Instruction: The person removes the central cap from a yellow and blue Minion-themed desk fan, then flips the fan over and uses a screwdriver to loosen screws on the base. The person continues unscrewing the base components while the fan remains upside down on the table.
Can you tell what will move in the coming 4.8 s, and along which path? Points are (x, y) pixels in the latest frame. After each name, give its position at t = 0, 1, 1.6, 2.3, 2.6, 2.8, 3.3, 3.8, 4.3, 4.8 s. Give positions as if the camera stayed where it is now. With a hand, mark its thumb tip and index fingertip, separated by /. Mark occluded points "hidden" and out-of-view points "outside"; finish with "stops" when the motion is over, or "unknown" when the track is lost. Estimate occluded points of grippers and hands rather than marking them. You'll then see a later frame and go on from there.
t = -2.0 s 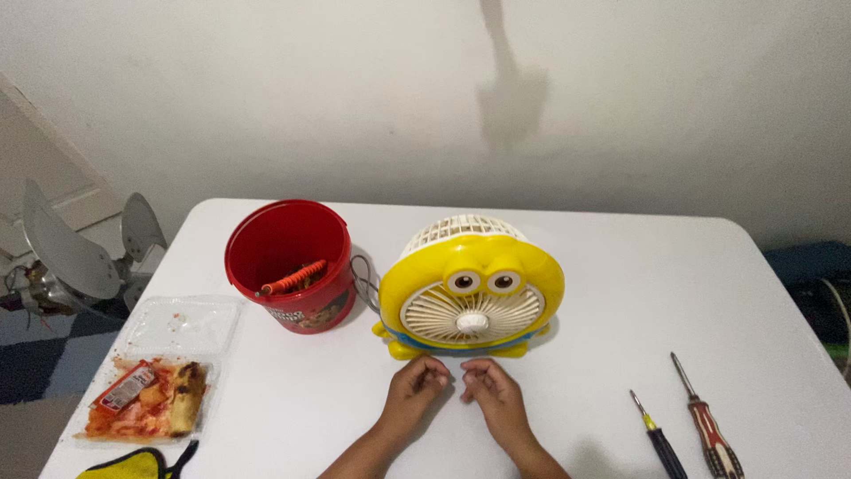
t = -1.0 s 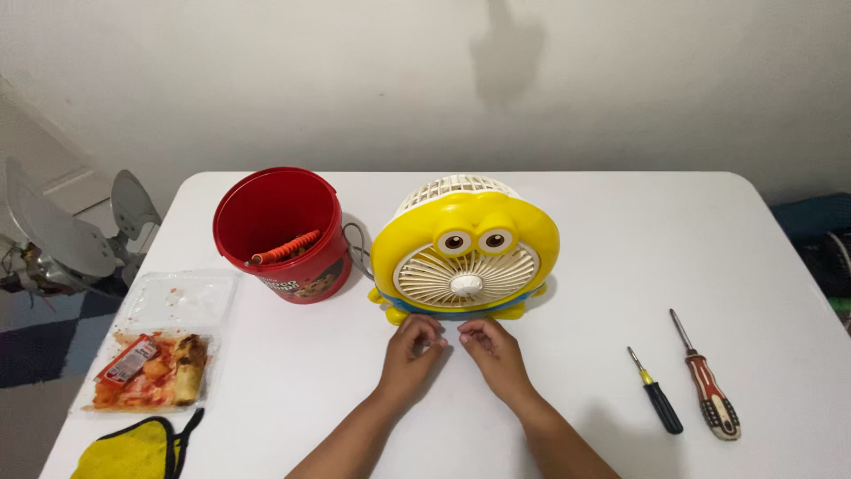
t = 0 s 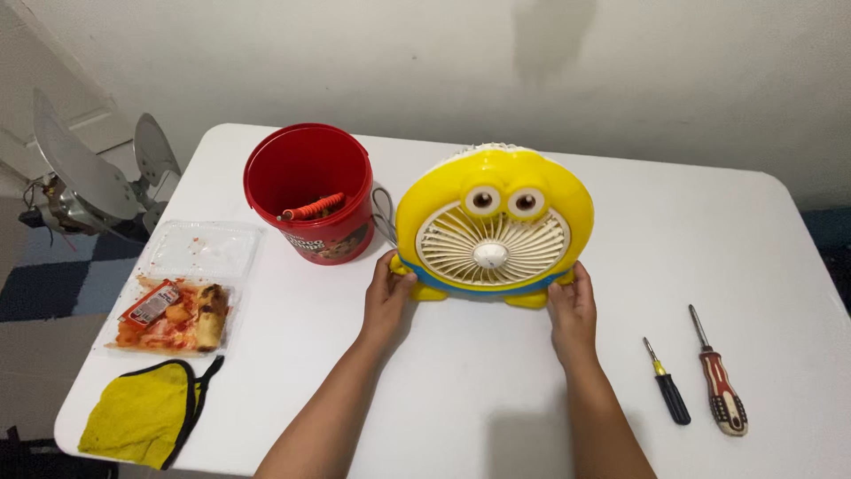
yellow and blue Minion desk fan: (492, 229) (536, 243) (511, 249) (494, 275) (493, 279) (491, 288) (490, 301) (487, 304) (486, 299) (506, 297)
gray power cord with plug: (383, 217) (383, 217) (383, 217) (383, 217) (383, 217) (383, 217) (383, 217) (383, 217) (383, 217) (330, 381)
white round central fan cap: (489, 255) (560, 249) (527, 231) (498, 252) (493, 257) (494, 268) (492, 279) (498, 282) (489, 278) (504, 279)
left hand: (414, 275)/(406, 250) (452, 332)/(455, 296) (430, 318)/(433, 273) (398, 290)/(393, 250) (406, 288)/(403, 256) (412, 300)/(400, 264) (429, 324)/(412, 251) (498, 298)/(500, 266) (382, 293)/(385, 271) (354, 421)/(352, 396)
right hand: (553, 284)/(564, 258) (599, 281)/(583, 269) (579, 283)/(567, 284) (573, 301)/(573, 289) (567, 314)/(573, 296) (567, 329)/(572, 315) (564, 323)/(552, 302) (561, 326)/(549, 305) (567, 319)/(560, 297) (586, 321)/(573, 301)

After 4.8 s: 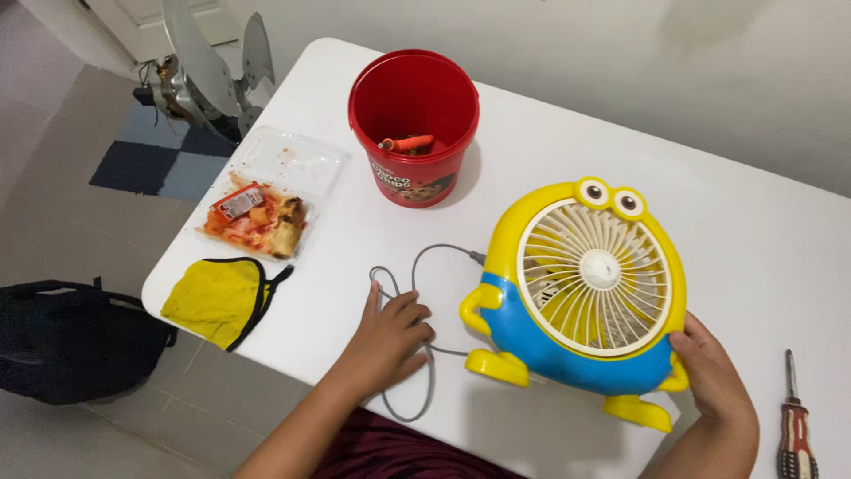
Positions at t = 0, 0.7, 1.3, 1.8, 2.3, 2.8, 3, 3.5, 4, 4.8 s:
yellow and blue Minion desk fan: (585, 287) (599, 265) (591, 267) (608, 263) (600, 272) stops
gray power cord with plug: (406, 319) (408, 340) (426, 277) stops
white round central fan cap: (601, 269) (623, 245) (616, 246) (617, 242) (610, 253) (608, 247) (608, 247) (615, 254) stops
left hand: (424, 362)/(427, 339) (438, 364)/(418, 351) (401, 280)/(424, 243) (579, 284)/(589, 234) (581, 294)/(565, 219) (571, 294)/(563, 213) (571, 294)/(563, 215) (579, 295)/(614, 233) (592, 278)/(599, 239) (589, 276)/(598, 244)
right hand: (673, 334)/(659, 311) (700, 303)/(668, 311) (696, 297)/(678, 301) (680, 305)/(721, 290) (583, 267)/(606, 240) (586, 259)/(602, 242) (585, 260)/(601, 242) (607, 278)/(608, 239) (622, 273)/(628, 249) (622, 267)/(629, 243)

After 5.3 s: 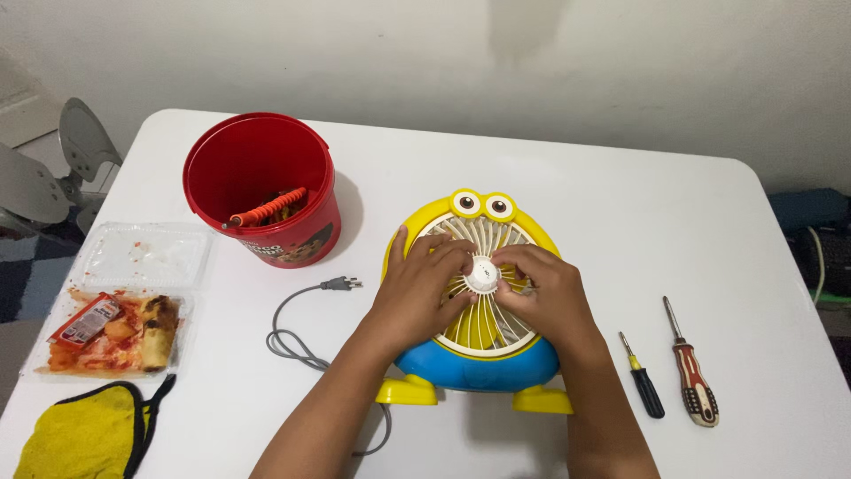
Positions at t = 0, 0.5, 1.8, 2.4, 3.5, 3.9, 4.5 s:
left hand: (471, 303)/(470, 266) (478, 305)/(468, 255) (486, 359)/(449, 242) (480, 304)/(502, 273) (496, 275)/(466, 269) (490, 284)/(475, 257) (463, 281)/(462, 270)
right hand: (496, 283)/(495, 257) (494, 282)/(499, 254) (464, 294)/(477, 263) (628, 369)/(629, 359) (563, 341)/(538, 349) (565, 338)/(574, 319) (497, 277)/(504, 273)

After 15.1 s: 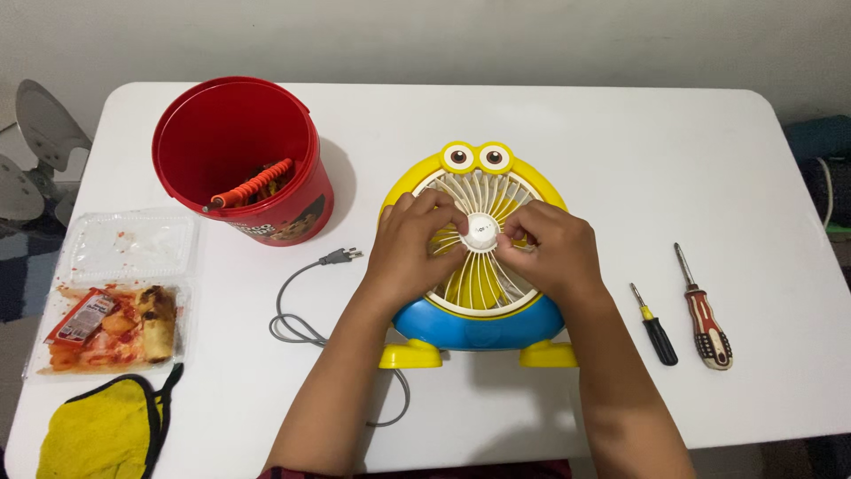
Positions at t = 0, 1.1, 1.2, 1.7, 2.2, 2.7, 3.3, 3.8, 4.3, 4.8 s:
right hand: (499, 238)/(510, 232) (500, 237)/(511, 228) (499, 238)/(510, 229) (500, 235)/(511, 230) (506, 221)/(511, 214) (496, 237)/(509, 223) (499, 234)/(512, 226) (505, 218)/(510, 213) (497, 238)/(507, 222) (502, 225)/(510, 219)

